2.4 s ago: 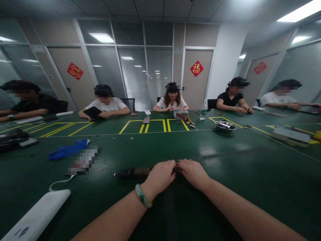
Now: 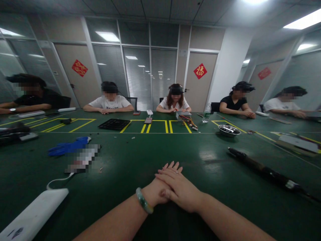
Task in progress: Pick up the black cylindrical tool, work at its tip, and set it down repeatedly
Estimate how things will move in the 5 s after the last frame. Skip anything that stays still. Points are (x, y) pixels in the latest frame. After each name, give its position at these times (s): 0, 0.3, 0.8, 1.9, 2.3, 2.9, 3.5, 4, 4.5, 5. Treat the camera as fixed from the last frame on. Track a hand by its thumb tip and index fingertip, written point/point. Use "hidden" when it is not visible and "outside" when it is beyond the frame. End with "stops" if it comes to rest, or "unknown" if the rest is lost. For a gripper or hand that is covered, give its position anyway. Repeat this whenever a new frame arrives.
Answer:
black corded electric screwdriver: (261, 169) (261, 169) (261, 167) (154, 176) (158, 176) (151, 176) stops
left hand: (181, 191)/(186, 171) (184, 185)/(185, 168) unknown
right hand: (162, 195)/(156, 176) (220, 155)/(231, 147) (254, 167)/(264, 167) (171, 177)/(167, 163) (202, 186)/(203, 182) (201, 165)/(201, 166) (191, 172)/(189, 172) (188, 178)/(187, 177) (187, 177)/(186, 177) (186, 176)/(184, 177)

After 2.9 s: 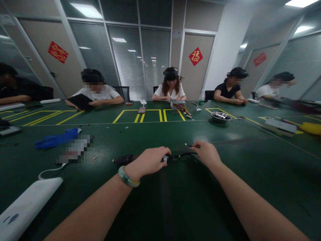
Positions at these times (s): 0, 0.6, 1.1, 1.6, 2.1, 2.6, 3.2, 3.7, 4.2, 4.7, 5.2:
black corded electric screwdriver: (142, 159) (146, 158) (144, 157) (145, 157) (144, 158) (137, 159) (169, 150) (198, 147) (239, 143) stops
left hand: (167, 164)/(170, 156) (172, 161)/(171, 159) (172, 162)/(171, 160) (172, 161)/(171, 160) (172, 161)/(171, 160) (171, 161)/(173, 155) (173, 164)/(177, 151) (174, 165)/(174, 150) (174, 165)/(174, 151) (171, 168)/(175, 154) (171, 166)/(174, 154)
right hand: (193, 148)/(193, 149) (182, 155)/(181, 155) (180, 160)/(179, 160) (179, 160)/(178, 160) (178, 159)/(177, 160) (177, 158)/(174, 157) (198, 145)/(197, 146) unknown

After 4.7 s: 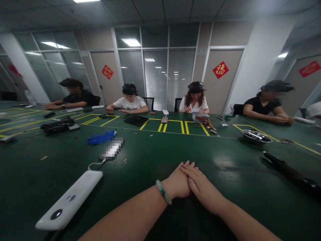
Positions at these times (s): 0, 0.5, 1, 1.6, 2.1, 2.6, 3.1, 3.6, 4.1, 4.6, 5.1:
black corded electric screwdriver: (293, 176) (293, 176) (293, 176) (293, 176) (303, 179) (265, 166) (182, 170) (181, 171) (179, 172) (187, 172) (184, 172)
left hand: (197, 187)/(201, 172) (197, 185)/(200, 172) (205, 184)/(198, 180) (206, 186)/(208, 183) (206, 190)/(210, 177) (209, 188)/(212, 170) (209, 178)/(209, 158) (205, 182)/(206, 169) (195, 181)/(197, 172) (200, 179)/(201, 176) (201, 178)/(201, 177)
right hand: (189, 179)/(181, 169) (189, 180)/(181, 169) (198, 174)/(195, 160) (202, 176)/(196, 162) (301, 181)/outside (263, 168)/(269, 165) (194, 172)/(190, 162) (239, 205)/(239, 200) (218, 181)/(218, 180) (212, 169)/(211, 169) (211, 178)/(209, 178)

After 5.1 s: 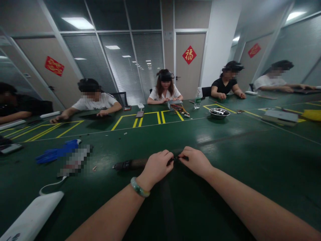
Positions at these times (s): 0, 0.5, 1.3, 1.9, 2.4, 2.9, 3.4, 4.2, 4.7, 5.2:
black corded electric screwdriver: (144, 163) (145, 164) (146, 163) (144, 163) (143, 164) (142, 164) (142, 164) (154, 159) (196, 153) (245, 147)
left hand: (172, 162)/(172, 160) (172, 162)/(172, 161) (173, 162)/(172, 162) (172, 162)/(172, 161) (172, 162)/(171, 160) (172, 162)/(171, 160) (172, 161)/(171, 160) (169, 162)/(173, 150) (171, 163)/(171, 150) (170, 164)/(169, 151)
right hand: (181, 158)/(180, 159) (180, 160)/(179, 161) (179, 160)/(177, 161) (179, 160)/(178, 160) (178, 160)/(177, 160) (179, 159)/(177, 160) (177, 158)/(177, 160) (189, 149)/(185, 151) unknown

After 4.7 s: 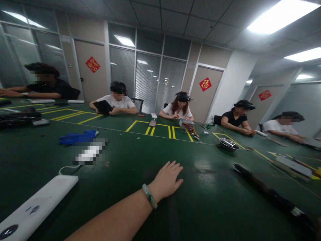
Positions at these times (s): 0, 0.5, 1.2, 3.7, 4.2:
black corded electric screwdriver: (214, 178) (262, 186) (262, 186) (231, 173) (168, 171)
left hand: (184, 181)/(185, 168) (182, 182)/(180, 168) (184, 193)/(190, 178) (193, 190)/(192, 171) (191, 181)/(189, 161)

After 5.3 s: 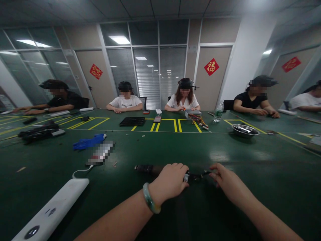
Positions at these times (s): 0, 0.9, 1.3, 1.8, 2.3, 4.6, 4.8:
black corded electric screwdriver: (167, 173) (173, 175) (172, 175) (172, 176) (171, 175) (311, 179) (311, 179)
left hand: (191, 187)/(190, 173) (196, 182)/(197, 179) (196, 183)/(196, 179) (197, 183)/(196, 180) (197, 182)/(196, 181) (197, 189)/(196, 170) (194, 188)/(196, 170)
right hand: (212, 173)/(210, 172) (207, 179)/(206, 179) (207, 181)/(205, 181) (205, 183)/(205, 183) (203, 181)/(202, 182) unknown

